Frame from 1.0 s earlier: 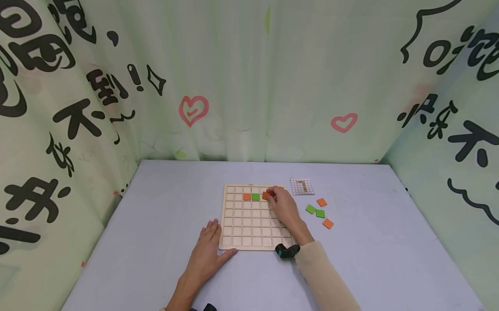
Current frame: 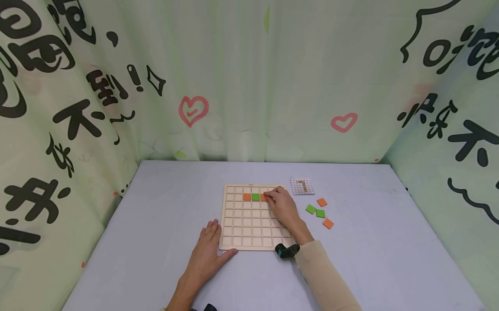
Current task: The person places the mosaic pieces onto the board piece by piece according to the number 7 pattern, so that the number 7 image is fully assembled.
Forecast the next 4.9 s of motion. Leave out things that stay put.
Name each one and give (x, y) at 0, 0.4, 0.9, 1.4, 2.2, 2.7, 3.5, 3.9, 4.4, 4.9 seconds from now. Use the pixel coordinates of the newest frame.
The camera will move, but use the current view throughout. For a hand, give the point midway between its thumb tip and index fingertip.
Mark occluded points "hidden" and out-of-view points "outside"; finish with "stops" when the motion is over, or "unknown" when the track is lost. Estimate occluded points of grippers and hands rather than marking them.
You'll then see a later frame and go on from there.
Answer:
right hand: (271, 195) (271, 194) (271, 194) (273, 194) (281, 196) (288, 197) (304, 201) (310, 203) (315, 205) (315, 206)

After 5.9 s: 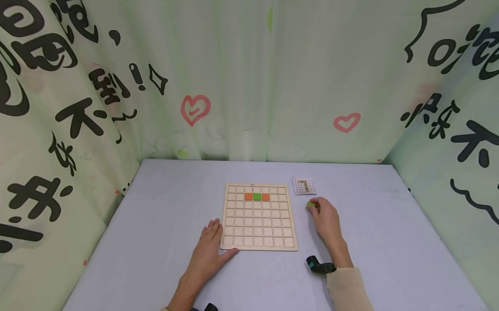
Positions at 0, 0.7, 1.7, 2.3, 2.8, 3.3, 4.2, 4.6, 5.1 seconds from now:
green square mosaic tile: (310, 205) (307, 202) (293, 198) (283, 199) (276, 200) (270, 204) (267, 204) stops
right hand: (314, 202) (314, 200) (300, 197) (291, 198) (284, 199) (277, 200) (274, 200) stops

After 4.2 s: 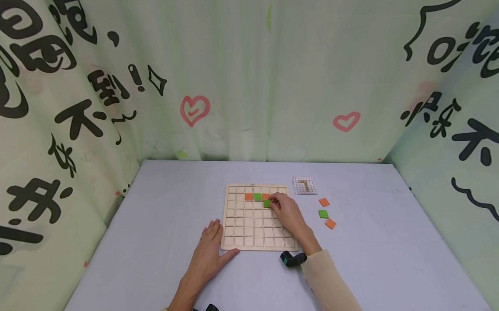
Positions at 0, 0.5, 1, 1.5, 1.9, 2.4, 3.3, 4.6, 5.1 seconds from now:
right hand: (275, 200) (274, 202) (273, 202) (273, 202) (274, 201) (278, 200) (291, 197) (314, 193) (324, 194)

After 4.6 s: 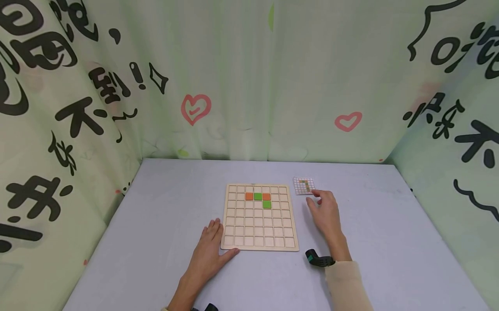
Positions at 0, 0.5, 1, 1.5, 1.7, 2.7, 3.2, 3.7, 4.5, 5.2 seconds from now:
orange square mosaic tile: (325, 203) (325, 203) (325, 203) (325, 202) (325, 202) (324, 200) (322, 198) (315, 196) (303, 197) (293, 198)
right hand: (315, 194) (324, 195) (330, 196) (331, 200) (330, 201) (330, 197) (328, 195) (320, 195) (310, 195) (300, 197)

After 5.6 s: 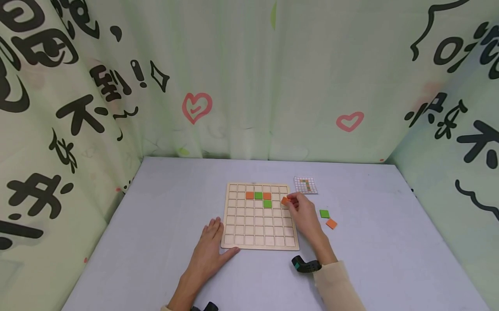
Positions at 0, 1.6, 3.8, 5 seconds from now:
orange square mosaic tile: (285, 201) (267, 212) stops
right hand: (292, 199) (274, 209) (283, 203) (307, 200)

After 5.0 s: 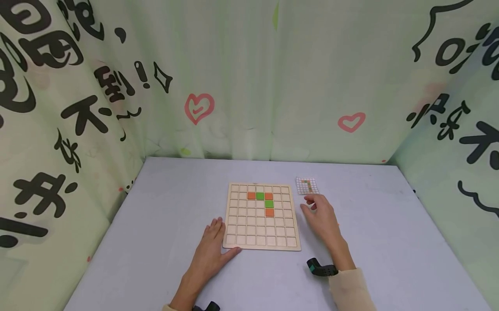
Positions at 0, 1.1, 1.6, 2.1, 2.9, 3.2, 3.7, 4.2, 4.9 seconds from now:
green square mosaic tile: (326, 214) (326, 214) (328, 213) (327, 212) (325, 209) (322, 206) (313, 205) (301, 207) (286, 212)
right hand: (308, 201) (327, 207) (331, 209) (329, 209) (328, 206) (325, 205) (319, 204) (309, 205) (292, 210)

